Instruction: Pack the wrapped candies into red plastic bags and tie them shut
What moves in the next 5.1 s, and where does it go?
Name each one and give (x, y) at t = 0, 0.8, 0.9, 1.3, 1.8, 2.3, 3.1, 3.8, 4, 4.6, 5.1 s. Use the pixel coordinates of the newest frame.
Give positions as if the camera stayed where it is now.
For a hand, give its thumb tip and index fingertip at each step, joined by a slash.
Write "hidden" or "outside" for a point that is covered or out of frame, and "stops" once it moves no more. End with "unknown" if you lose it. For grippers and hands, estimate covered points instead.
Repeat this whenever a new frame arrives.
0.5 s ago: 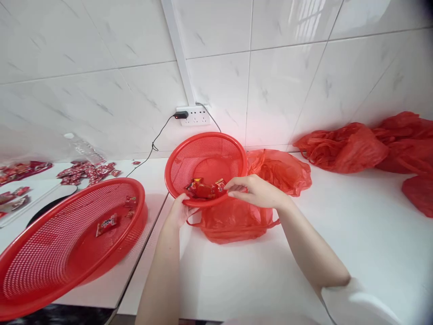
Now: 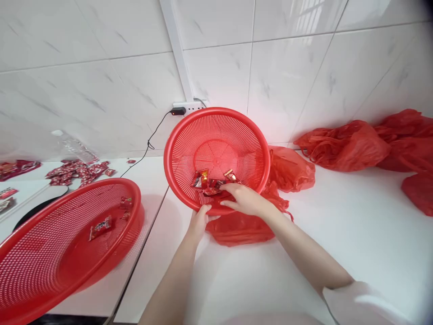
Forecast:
red plastic colander basket: (216, 161) (217, 164) (216, 164) (215, 162) (212, 155) (231, 160) (202, 153) (204, 151) (215, 152) (239, 158) (223, 153)
red and gold wrapped candy: (204, 179) (204, 179) (204, 179) (204, 179) (204, 179) (204, 179) (204, 179) (204, 179) (204, 179) (224, 191) (223, 187)
red wrapped candies: hidden (221, 197) (223, 190) (248, 198) (243, 223) stops
dark red wrapped candy: hidden hidden hidden hidden hidden (235, 195) (227, 208) (218, 222) stops
left hand: (212, 204)/(211, 195) (212, 204)/(214, 196) (211, 204)/(213, 196) (211, 204)/(211, 196) (210, 205)/(208, 196) (216, 208)/(215, 200) (205, 202)/(202, 193) (206, 202)/(202, 194) (212, 205)/(210, 196) (225, 212)/(225, 206) (215, 206)/(213, 199)
right hand: (222, 202)/(219, 187) (226, 204)/(220, 197) (228, 193)/(223, 190) (238, 192)/(235, 188) (232, 190)/(229, 172) (235, 200)/(231, 194) unknown

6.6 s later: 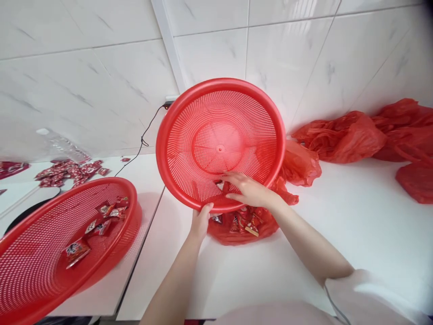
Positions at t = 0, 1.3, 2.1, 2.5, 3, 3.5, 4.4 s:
red plastic colander basket: (221, 145) (239, 89) (54, 265) (43, 269) (34, 272) stops
red plastic colander basket: (68, 244) (49, 257) hidden hidden hidden (194, 164) (194, 164)
red plastic bag: (242, 226) (242, 226) (242, 226) (242, 226) (242, 226) (242, 224) (237, 203)
red and gold wrapped candy: (226, 187) (230, 212) (230, 212) (230, 212) (230, 212) (230, 212) hidden
left hand: (213, 202)/(209, 193) (143, 205)/(141, 203) unknown
right hand: (229, 195)/(221, 182) (283, 144)/(277, 144) (219, 184)/(215, 192) unknown

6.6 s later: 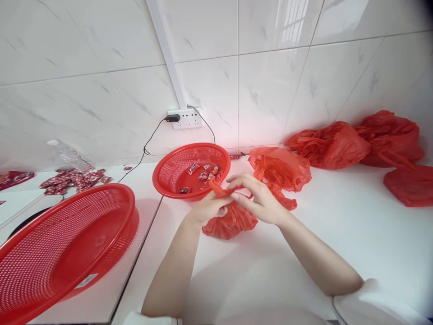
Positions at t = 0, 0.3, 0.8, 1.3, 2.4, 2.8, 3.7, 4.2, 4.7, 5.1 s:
red plastic bag: (229, 217) (226, 218) (225, 212) (232, 216) (230, 200) (234, 211) (341, 204) (416, 198) stops
red plastic bag: (281, 198) (281, 198) (281, 198) (281, 198) (281, 198) (281, 198) (281, 198) (281, 202) (261, 202) (273, 201)
left hand: (235, 195)/(234, 201) (222, 180)/(235, 192) (228, 188)/(231, 197) (221, 182)/(227, 196) (203, 179)/(199, 200) (215, 192)/(210, 209) (222, 201)/(216, 207) (224, 202)/(219, 207) (248, 202)/(252, 198) (250, 206)/(250, 207)
right hand: (235, 197)/(230, 194) (247, 176)/(248, 177) (238, 197)/(237, 199) (236, 184)/(232, 186) (261, 176)/(255, 172) (261, 180)/(262, 186) unknown

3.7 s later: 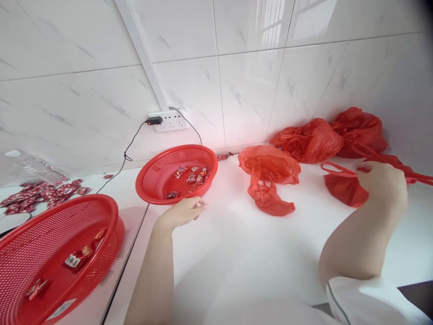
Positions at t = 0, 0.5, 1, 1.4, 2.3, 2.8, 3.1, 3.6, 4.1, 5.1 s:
red plastic bag: (295, 199) (357, 187) stops
red plastic bag: (271, 199) (265, 199) (239, 203) (250, 201) (256, 214) (238, 220) (232, 199) (232, 201) (228, 208) (223, 220)
left hand: (209, 204)/(204, 211) (211, 204)/(207, 210) (233, 203)/(237, 198) (237, 206)/(236, 207) (237, 236)/(238, 232) (244, 213)/(250, 215) (218, 207)/(216, 211) (219, 205)/(222, 204) (213, 210)/(211, 208) (212, 233)/(215, 210)

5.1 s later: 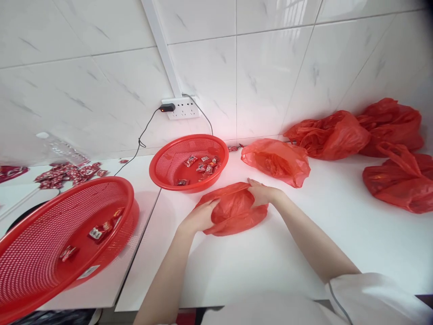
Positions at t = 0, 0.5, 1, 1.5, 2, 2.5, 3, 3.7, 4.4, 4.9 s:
red plastic colander basket: (189, 162) (189, 162) (189, 162) (189, 163) (195, 148) (215, 150) (219, 153) (175, 145) (211, 148) (181, 143)
red plastic bag: (232, 209) (228, 206) (223, 202) (224, 197) stops
red wrapped candy: hidden hidden hidden hidden hidden (221, 176) (218, 180) (231, 194) stops
handful of wrapped candies: hidden hidden hidden hidden hidden hidden hidden (209, 162) (226, 170) (229, 166)
left hand: (220, 221)/(224, 199) (220, 206)/(227, 202) (208, 212)/(220, 209) (191, 192)/(194, 191) (200, 193)/(200, 191) (214, 200)/(215, 194) (216, 199)/(217, 193) (199, 194)/(196, 187) (216, 199)/(214, 192) (200, 194)/(197, 188)
right hand: (252, 212)/(244, 193) (245, 186)/(242, 185) (239, 194)/(241, 190) (236, 179)/(234, 179) (229, 167)/(223, 167) (226, 182)/(224, 160) (220, 184)/(211, 182) (232, 184)/(227, 185) (226, 174)/(223, 168) (227, 165)/(227, 163)

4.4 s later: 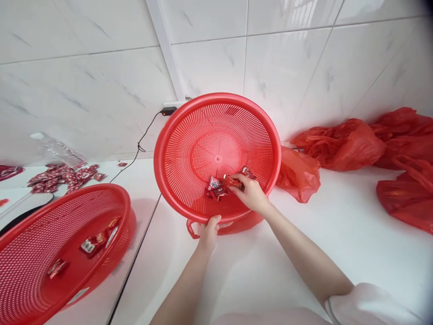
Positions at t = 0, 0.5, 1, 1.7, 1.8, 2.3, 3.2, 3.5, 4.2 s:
red plastic colander basket: (217, 158) (184, 151) (159, 151) (164, 152) (164, 151) (171, 151) (227, 158) (231, 160) (159, 151)
handful of wrapped candies: (232, 181) (236, 178) (236, 183) (231, 201) (233, 205) (240, 200) hidden hidden hidden
red wrapped candy: hidden hidden (205, 170) (205, 170) (205, 170) (205, 170) (231, 198) (237, 192) (235, 184)
left hand: (221, 214)/(218, 205) (203, 207)/(200, 199) (192, 205)/(184, 195) (193, 206)/(188, 195) (193, 206)/(189, 195) (196, 206)/(191, 197) (221, 216)/(218, 204) (222, 216)/(221, 206) (191, 205)/(185, 196)
right hand: (232, 186)/(229, 179) (235, 178)/(233, 175) (234, 187)/(230, 183) (241, 204)/(228, 204) (241, 208)/(229, 212) (246, 198)/(241, 198) (232, 205)/(227, 195) (242, 196)/(234, 190) (241, 194)/(228, 181)

